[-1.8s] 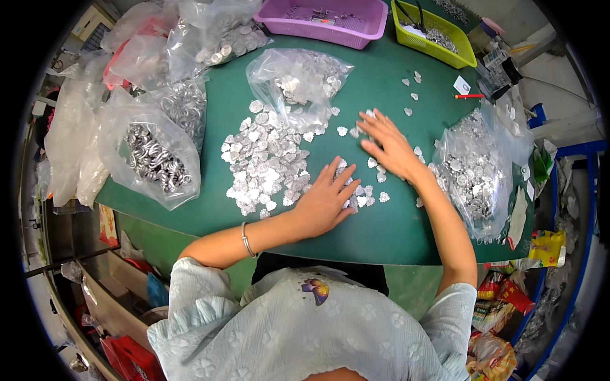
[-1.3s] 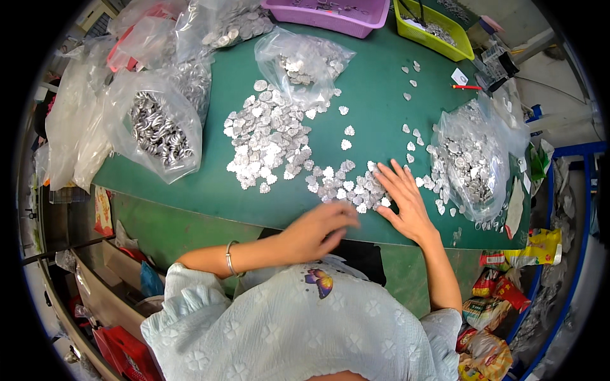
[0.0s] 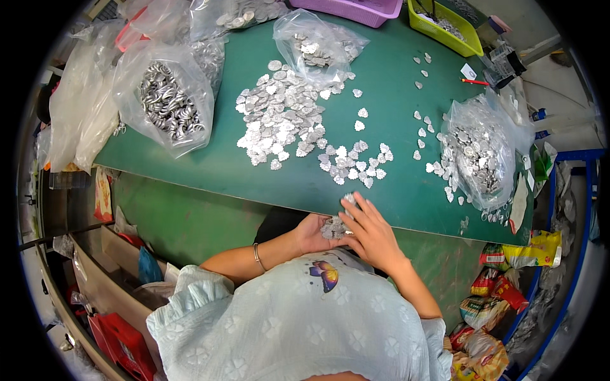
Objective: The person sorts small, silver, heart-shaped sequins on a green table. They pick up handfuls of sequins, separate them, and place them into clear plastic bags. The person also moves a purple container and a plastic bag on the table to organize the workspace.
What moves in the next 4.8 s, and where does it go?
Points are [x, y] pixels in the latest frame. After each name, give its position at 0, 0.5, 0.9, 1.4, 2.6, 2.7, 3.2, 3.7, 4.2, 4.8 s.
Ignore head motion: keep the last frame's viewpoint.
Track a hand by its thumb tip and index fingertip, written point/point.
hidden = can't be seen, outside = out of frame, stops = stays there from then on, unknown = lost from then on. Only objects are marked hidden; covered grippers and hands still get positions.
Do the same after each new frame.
handful of silver heart sequins: [333, 228] [339, 229] [340, 231] [341, 229] [306, 52] [310, 35] hidden hidden hidden hidden
handful of silver heart sequins: hidden hidden hidden hidden hidden hidden hidden hidden [350, 176] [352, 200]
left hand: [333, 208]/[349, 212] [344, 209]/[361, 217] [338, 206]/[358, 213] [341, 205]/[357, 211] [294, 44]/[311, 44] [298, 21]/[312, 27] [277, 118]/[270, 93] [313, 161]/[311, 127] [330, 205]/[346, 191] [341, 199]/[368, 214]
right hand: [345, 240]/[342, 216] [369, 177]/[375, 146] [350, 248]/[348, 219] [345, 214]/[346, 183] [376, 204]/[374, 195] [375, 203]/[373, 194] [343, 176]/[340, 150] [325, 155]/[317, 127] [370, 172]/[370, 155] [355, 223]/[362, 192]

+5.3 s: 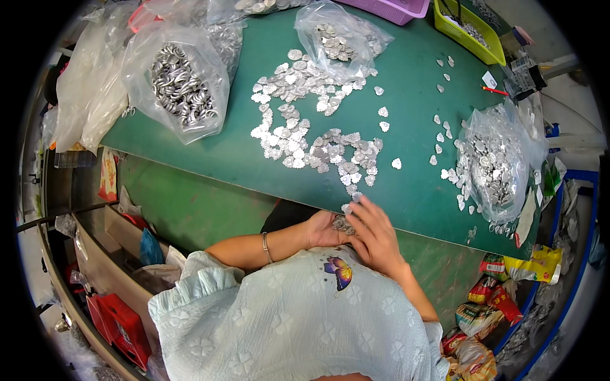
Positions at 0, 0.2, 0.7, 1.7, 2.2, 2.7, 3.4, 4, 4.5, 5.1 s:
handful of silver heart sequins: [343, 225] [341, 226] [338, 225] [303, 224] [336, 37] hidden hidden hidden hidden hidden
handful of silver heart sequins: hidden hidden hidden hidden hidden hidden [344, 175] [344, 175] [342, 229] [343, 231]
left hand: [341, 201]/[359, 208] [341, 200]/[359, 207] [341, 202]/[358, 209] [308, 203]/[330, 211] [323, 18]/[338, 18] [342, 163]/[354, 137] [344, 235]/[356, 235] [339, 195]/[369, 210] [343, 206]/[359, 213] [355, 214]/[370, 225]
right hand: [348, 240]/[347, 215] [343, 220]/[344, 186] [342, 228]/[341, 202] [377, 183]/[385, 159] [377, 182]/[384, 162] [356, 178]/[359, 143] [370, 207]/[371, 189] [352, 236]/[351, 218] [342, 223]/[347, 187] [380, 196]/[389, 166]

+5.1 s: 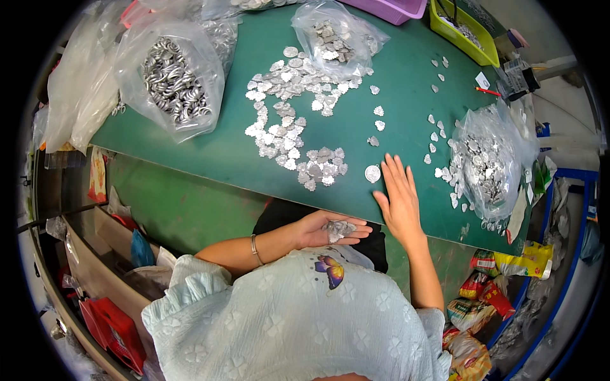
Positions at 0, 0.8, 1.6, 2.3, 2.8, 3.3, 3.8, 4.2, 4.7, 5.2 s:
handful of silver heart sequins: [338, 230] [329, 228] [334, 226] [301, 169] [327, 46] hidden hidden hidden hidden hidden
round silver disc: [373, 173] [373, 173] [373, 173] [373, 173] [374, 175] [376, 184] [376, 193] [368, 190] [356, 186] [344, 182]
left hand: [350, 213]/[364, 223] [339, 210]/[353, 220] [336, 203]/[354, 209] [306, 140]/[325, 147] [316, 39]/[318, 32] [340, 115]/[345, 96] [282, 57]/[278, 47] [294, 57]/[285, 48] [294, 70]/[295, 54] [283, 47]/[283, 42]
right hand: [374, 195]/[383, 164] [336, 193]/[334, 171] [354, 230]/[352, 213] [374, 205]/[371, 196] [366, 196]/[372, 178] [374, 188]/[374, 176] [370, 198]/[375, 184] [375, 195]/[377, 184] [378, 193]/[381, 183] [335, 184]/[336, 161]

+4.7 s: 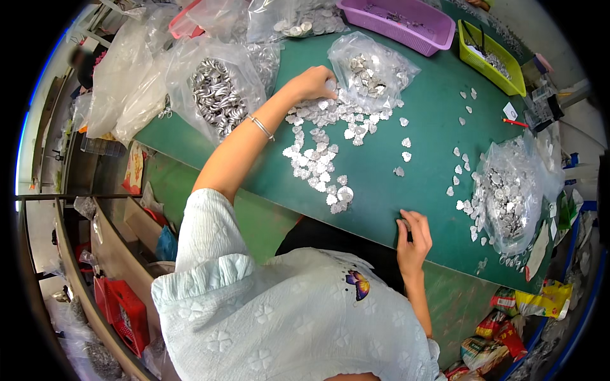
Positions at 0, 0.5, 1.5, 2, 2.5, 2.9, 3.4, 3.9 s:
round silver disc: [379, 211] [368, 206] [393, 198] hidden hidden hidden hidden hidden
round silver disc: [345, 193] [345, 193] [355, 189] [358, 184] hidden hidden hidden hidden
small stack of round silver discs: hidden hidden hidden [353, 187] [307, 129] [315, 122] [324, 114] [301, 148]
left hand: [333, 97]/[334, 82] [323, 75]/[323, 70] [352, 199]/[353, 182] [362, 182]/[365, 184] [323, 129]/[324, 124] [318, 124]/[324, 118] [325, 112]/[330, 113] [307, 121]/[309, 139]
right hand: [401, 221]/[404, 212] [361, 208]/[363, 187] [378, 194]/[383, 175] [375, 187]/[383, 166] [330, 121]/[327, 99] [352, 156]/[347, 136] [342, 172]/[342, 144] [362, 163]/[363, 152]

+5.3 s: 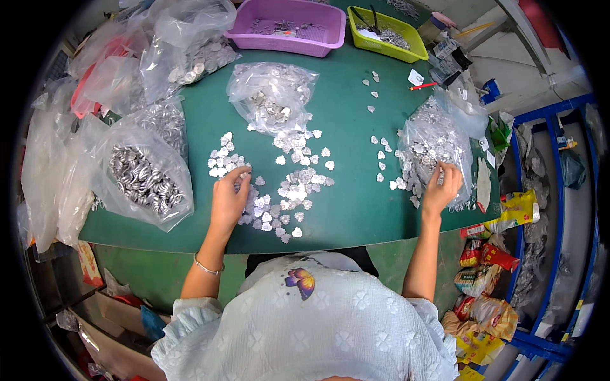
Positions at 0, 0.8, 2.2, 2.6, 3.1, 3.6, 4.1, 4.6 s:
handful of silver heart sequins: hidden hidden hidden hidden hidden [302, 199] [320, 202] [317, 217]
small stack of round silver discs: hidden hidden [265, 166] [223, 124] hidden hidden hidden hidden
left hand: [248, 178]/[248, 169] [282, 152]/[279, 136] [261, 148]/[272, 141] [218, 100]/[221, 92] outside [303, 241]/[308, 221] [313, 249]/[319, 250] [303, 232]/[325, 234]
right hand: [433, 169]/[438, 163] [294, 166]/[295, 142] [320, 178]/[316, 175] [321, 177]/[316, 174] [318, 178]/[312, 176] [314, 200]/[306, 176] [330, 217]/[328, 184] [325, 249]/[320, 225]

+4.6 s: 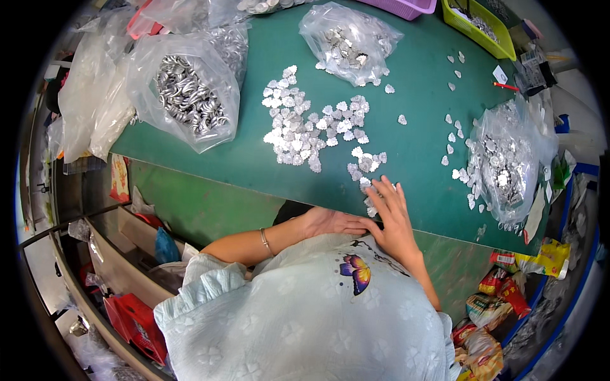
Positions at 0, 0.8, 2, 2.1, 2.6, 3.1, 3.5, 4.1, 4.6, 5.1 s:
handful of silver heart sequins: [368, 181] [340, 221] [307, 214] [308, 214] [305, 216] [279, 195] [326, 87] hidden hidden hidden
round silver disc: hidden [363, 174] [379, 170] [362, 153] [319, 78] [340, 102] [356, 123] [373, 114] hidden hidden
left hand: [347, 192]/[370, 203] [338, 195]/[354, 204] [319, 201]/[320, 211] [319, 199]/[321, 209] [318, 202]/[317, 212] [297, 172]/[295, 191] [319, 61]/[331, 64] [371, 115]/[378, 112] outside [358, 138]/[355, 109]
right hand: [365, 219]/[369, 190] [353, 217]/[353, 201] [381, 169]/[373, 157] [372, 147]/[363, 132] [355, 81]/[351, 74] [330, 91]/[322, 81] [361, 115]/[353, 110] [379, 120]/[380, 105] [375, 130]/[370, 123] [391, 106]/[397, 87]

